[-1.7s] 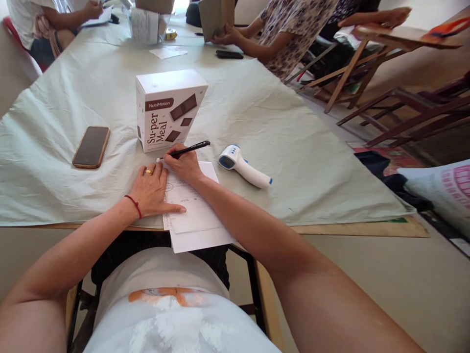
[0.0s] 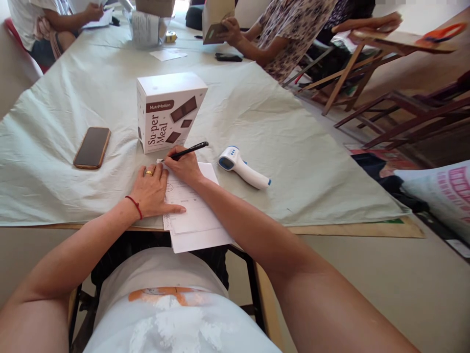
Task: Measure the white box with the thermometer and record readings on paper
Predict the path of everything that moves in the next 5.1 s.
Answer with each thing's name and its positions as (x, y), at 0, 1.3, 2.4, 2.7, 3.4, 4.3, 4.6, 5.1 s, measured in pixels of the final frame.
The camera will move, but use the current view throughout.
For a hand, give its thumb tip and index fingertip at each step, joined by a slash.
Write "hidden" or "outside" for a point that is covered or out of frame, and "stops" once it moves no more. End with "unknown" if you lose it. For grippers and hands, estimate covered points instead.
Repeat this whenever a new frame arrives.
white Super Meal box: (170, 112) (170, 112) (170, 112) (170, 112) (168, 110) (186, 121) stops
black pen: (187, 150) (187, 151) (205, 152) (184, 169) (175, 177) (171, 174) stops
white and blue infrared thermometer: (242, 168) (242, 168) (242, 168) (242, 168) (242, 168) (235, 158) (251, 130) (203, 160)
left hand: (184, 211)/(165, 171) (185, 210)/(167, 172) (184, 211)/(165, 172) (181, 212)/(164, 173) (155, 140)/(142, 115) (170, 142)/(164, 135) stops
right hand: (166, 158)/(167, 159) (167, 158)/(168, 159) (182, 142)/(177, 140) (205, 164)/(198, 167) (177, 178)/(174, 174) (231, 166)/(238, 162) (236, 134)/(234, 133) (195, 162)/(193, 165)

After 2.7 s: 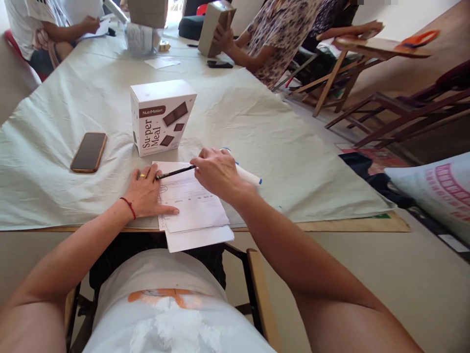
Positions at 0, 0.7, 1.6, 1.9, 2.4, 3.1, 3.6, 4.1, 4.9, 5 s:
white Super Meal box: (162, 117) (160, 115) (177, 126) (178, 127) (177, 127) (177, 122) (178, 122) (180, 124) stops
black pen: (177, 172) (169, 179) (165, 177) stops
white and blue infrared thermometer: (246, 174) (246, 174) (228, 159) (240, 132) (195, 161) (194, 163) (194, 164) (217, 200) (230, 164) (238, 174)
left hand: (176, 213)/(159, 176) (149, 144)/(136, 121) (163, 146)/(158, 139) (161, 146)/(158, 140) (161, 145)/(157, 140) (163, 155)/(157, 142) (165, 160)/(158, 142) (165, 163)/(159, 145) (164, 166)/(158, 144) (164, 165)/(156, 142)
right hand: (198, 166)/(191, 169) (171, 180)/(169, 176) (223, 168)/(230, 163) (223, 137)/(223, 137) (186, 165)/(185, 167) (179, 163)/(182, 169) (178, 164)/(181, 169) (194, 207)/(188, 201) (223, 171)/(224, 165) (206, 172)/(201, 174)

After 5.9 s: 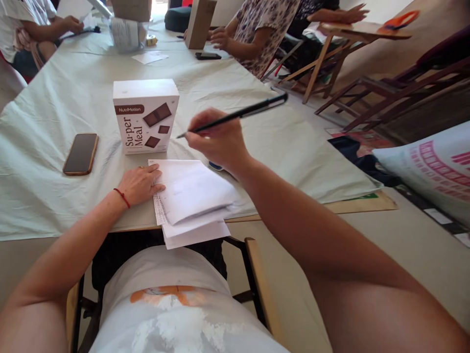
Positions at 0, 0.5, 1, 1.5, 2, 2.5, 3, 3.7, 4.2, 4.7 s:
black pen: (234, 116) (202, 66) (186, 151) (175, 154) stops
left hand: (162, 186)/(159, 179) (182, 216)/(161, 179) stops
right hand: (186, 137)/(183, 136) (164, 111)/(168, 100) (163, 160)/(162, 157) (159, 162)/(158, 162) (158, 163)/(156, 163) (160, 163)/(158, 163) stops

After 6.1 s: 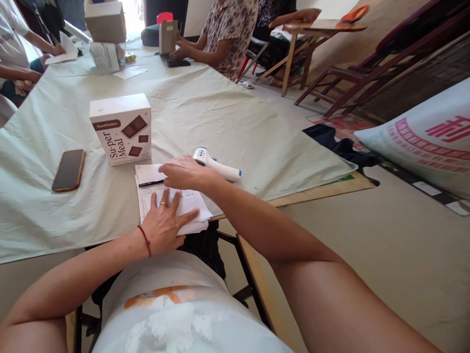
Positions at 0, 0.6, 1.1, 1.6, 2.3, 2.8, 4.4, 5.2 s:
white Super Meal box: (123, 129) (123, 129) (123, 129) (126, 129) (134, 130) (132, 130) (129, 134) (129, 134)
white and blue infrared thermometer: (217, 165) (201, 155) (171, 148) (157, 158) (155, 162) (156, 163) (155, 211) (200, 165)
left hand: (183, 237)/(198, 211) (184, 236)/(197, 210) (145, 171)/(141, 173) (126, 152)/(116, 142) (130, 146)/(123, 145) (128, 146)/(123, 145) (171, 224)/(174, 199) (183, 233)/(172, 195)
right hand: (167, 180)/(161, 178) (198, 164)/(205, 160) (161, 156)/(162, 161) (149, 162)/(154, 168) (145, 164)/(150, 166) (145, 164)/(151, 172) (142, 228)/(148, 221) (200, 172)/(201, 161)

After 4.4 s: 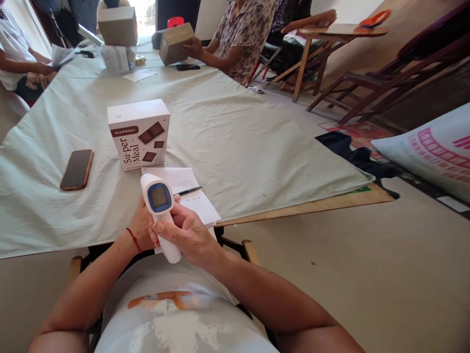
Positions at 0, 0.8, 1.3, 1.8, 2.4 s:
black pen: (185, 192) (185, 192) (185, 176) (163, 136) (154, 147)
white and blue infrared thermometer: (162, 214) (207, 168) (200, 164) stops
left hand: (175, 226)/(179, 202) (187, 237)/(177, 198) (178, 214)/(163, 189) (172, 243)/(161, 194) (172, 222)/(172, 199)
right hand: (149, 230)/(154, 223) (207, 175)/(208, 164) (203, 175)/(203, 177) (142, 160)/(141, 155) (137, 165)/(137, 164)

